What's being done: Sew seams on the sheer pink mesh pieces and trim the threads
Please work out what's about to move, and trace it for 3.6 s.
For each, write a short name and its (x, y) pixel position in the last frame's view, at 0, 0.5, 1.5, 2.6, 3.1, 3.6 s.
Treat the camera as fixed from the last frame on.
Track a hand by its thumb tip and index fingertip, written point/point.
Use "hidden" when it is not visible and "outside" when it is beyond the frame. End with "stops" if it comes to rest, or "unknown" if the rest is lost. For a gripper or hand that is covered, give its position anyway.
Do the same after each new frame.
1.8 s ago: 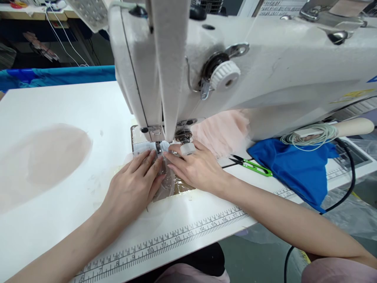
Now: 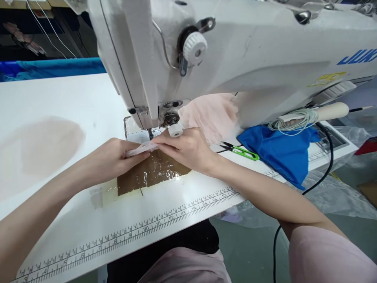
sheer pale pink mesh piece: (143, 148) (142, 149) (150, 160) (147, 152) (146, 148) (148, 150)
left hand: (150, 152)/(139, 166) (134, 149)/(137, 158) (142, 173)/(158, 162) (143, 162)/(158, 153) (143, 155)/(155, 143) (140, 161)/(157, 150)
right hand: (158, 140)/(152, 141) (161, 140)/(152, 143) (163, 162)/(162, 167) (166, 152)/(162, 158) (162, 146)/(161, 151) (163, 150)/(157, 152)

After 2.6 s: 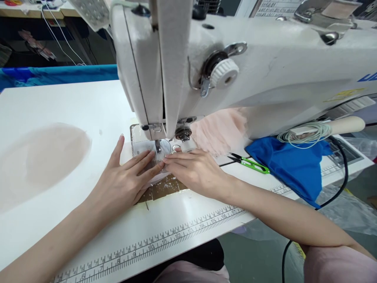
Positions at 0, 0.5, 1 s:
left hand: (150, 174)/(165, 164) (151, 166)/(163, 154) (148, 173)/(166, 162)
right hand: (174, 164)/(170, 170) (170, 158)/(168, 162) (171, 162)/(165, 163)

